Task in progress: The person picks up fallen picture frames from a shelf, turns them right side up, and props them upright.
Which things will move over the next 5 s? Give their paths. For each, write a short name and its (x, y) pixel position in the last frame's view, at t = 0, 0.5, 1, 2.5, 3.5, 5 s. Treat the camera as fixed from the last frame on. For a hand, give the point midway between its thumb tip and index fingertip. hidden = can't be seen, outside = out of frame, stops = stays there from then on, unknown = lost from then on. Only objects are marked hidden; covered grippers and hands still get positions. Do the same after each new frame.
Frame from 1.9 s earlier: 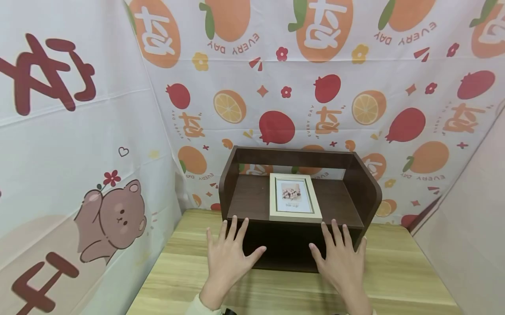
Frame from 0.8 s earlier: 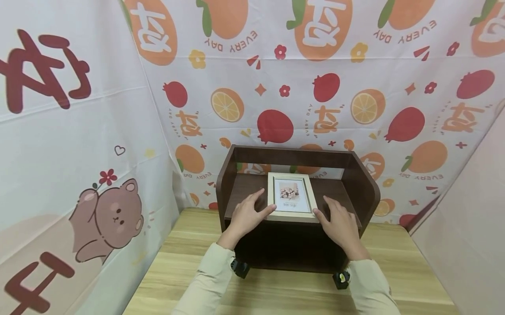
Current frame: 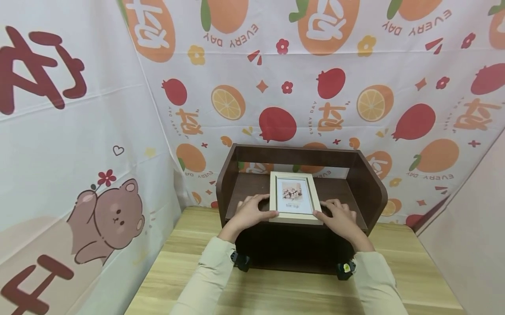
cream wooden picture frame: (294, 195) (295, 194) (296, 192) (301, 184) (304, 186) (304, 188)
right hand: (304, 207) (305, 208) (306, 206) (310, 202) (313, 203) (314, 204)

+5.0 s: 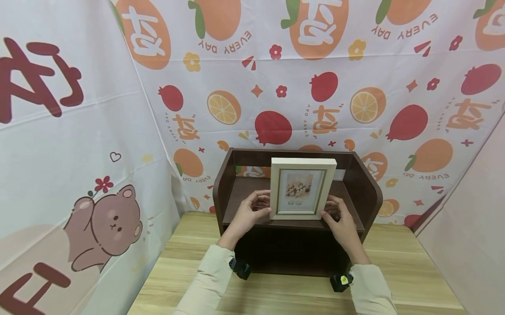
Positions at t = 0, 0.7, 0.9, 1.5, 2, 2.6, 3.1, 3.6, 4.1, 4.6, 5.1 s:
left hand: (257, 201) (258, 201) (259, 201) (262, 203) (267, 204) (271, 205) (274, 207) stops
right hand: (311, 205) (310, 204) (310, 203) (311, 201) (312, 200) (314, 197) (314, 196) (311, 195) (318, 179) (296, 162) (284, 164)

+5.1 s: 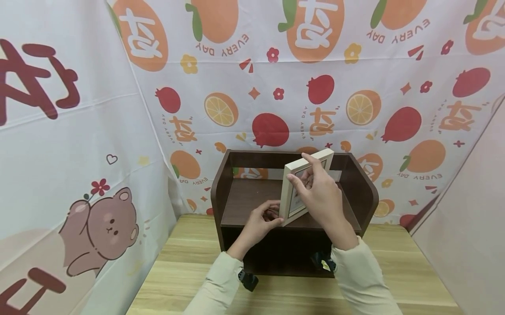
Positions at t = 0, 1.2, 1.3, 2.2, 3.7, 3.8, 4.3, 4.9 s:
left hand: (271, 212) (271, 213) (270, 213) (277, 216) (289, 218) (289, 218) (290, 218) (293, 217)
right hand: (282, 165) (276, 174) (276, 175) (285, 176) (298, 175) (298, 175) stops

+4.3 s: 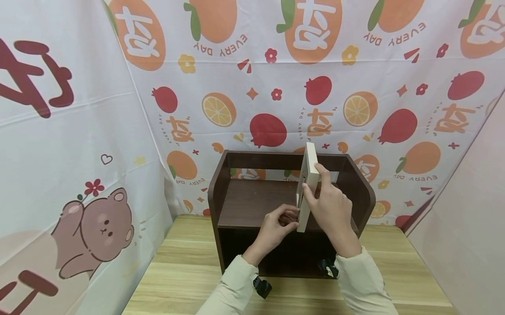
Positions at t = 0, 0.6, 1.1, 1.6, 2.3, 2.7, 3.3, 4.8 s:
cream wooden picture frame: (307, 187) (308, 186) (309, 185) (303, 185) (297, 186) (293, 186) stops
left hand: (288, 218) (290, 217) (289, 215) (275, 214) (260, 211) (258, 213) (259, 211) (255, 200)
right hand: (298, 175) (299, 174) (300, 174) (291, 174) (280, 176) (273, 177) (274, 177) (264, 172)

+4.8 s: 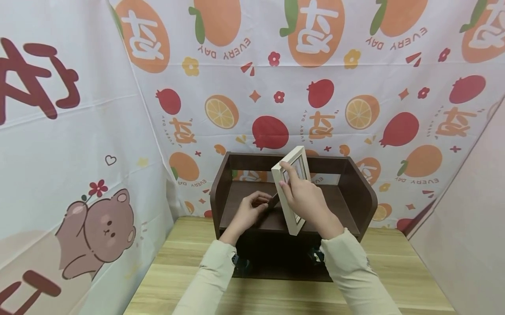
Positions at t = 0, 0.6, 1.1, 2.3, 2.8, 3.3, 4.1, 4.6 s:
left hand: (257, 201) (255, 201) (256, 209) (275, 216) (269, 216) (262, 215) (250, 209) (249, 206)
right hand: (267, 174) (266, 172) (267, 171) (266, 172) (263, 169) (277, 159) (297, 158) (299, 159)

